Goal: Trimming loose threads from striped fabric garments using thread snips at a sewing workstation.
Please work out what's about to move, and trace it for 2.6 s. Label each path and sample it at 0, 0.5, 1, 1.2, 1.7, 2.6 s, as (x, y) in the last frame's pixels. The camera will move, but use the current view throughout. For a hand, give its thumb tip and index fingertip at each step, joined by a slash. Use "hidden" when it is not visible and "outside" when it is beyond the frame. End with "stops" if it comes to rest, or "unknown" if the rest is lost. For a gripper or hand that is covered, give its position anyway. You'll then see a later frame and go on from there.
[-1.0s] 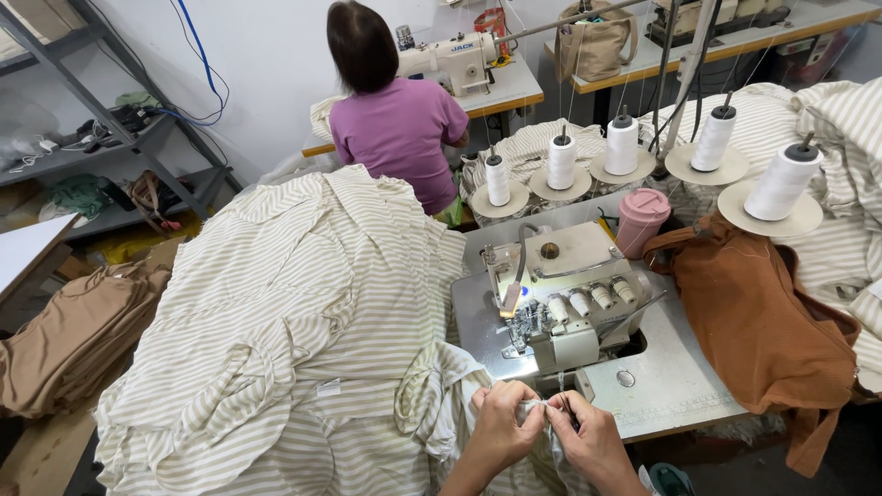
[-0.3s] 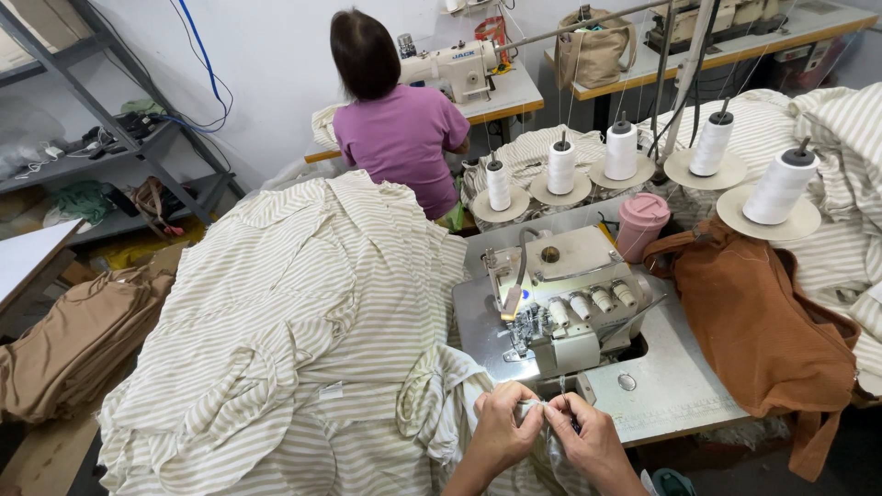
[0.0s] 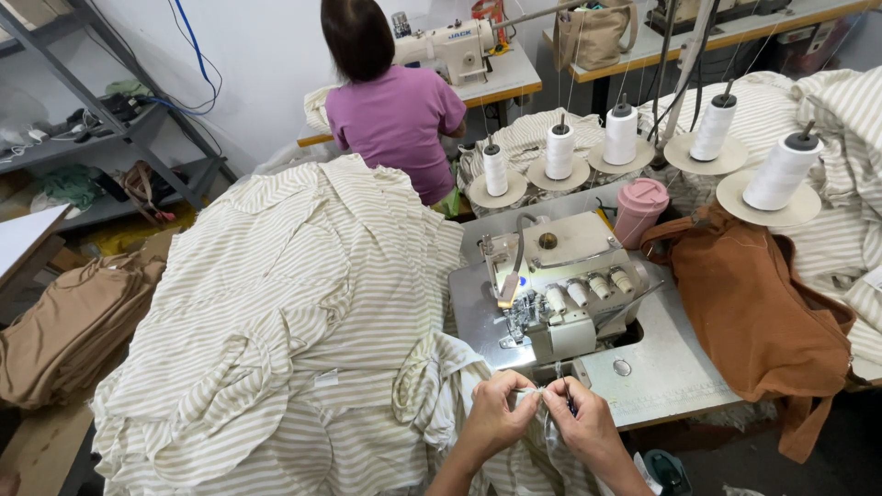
cream striped garment: (475, 420) (502, 439) (510, 447) stops
left hand: (536, 396)/(531, 398) (521, 381)/(519, 384) (528, 380)/(529, 387) stops
right hand: (547, 394)/(547, 404) (562, 386)/(538, 384) (544, 402)/(537, 384) stops

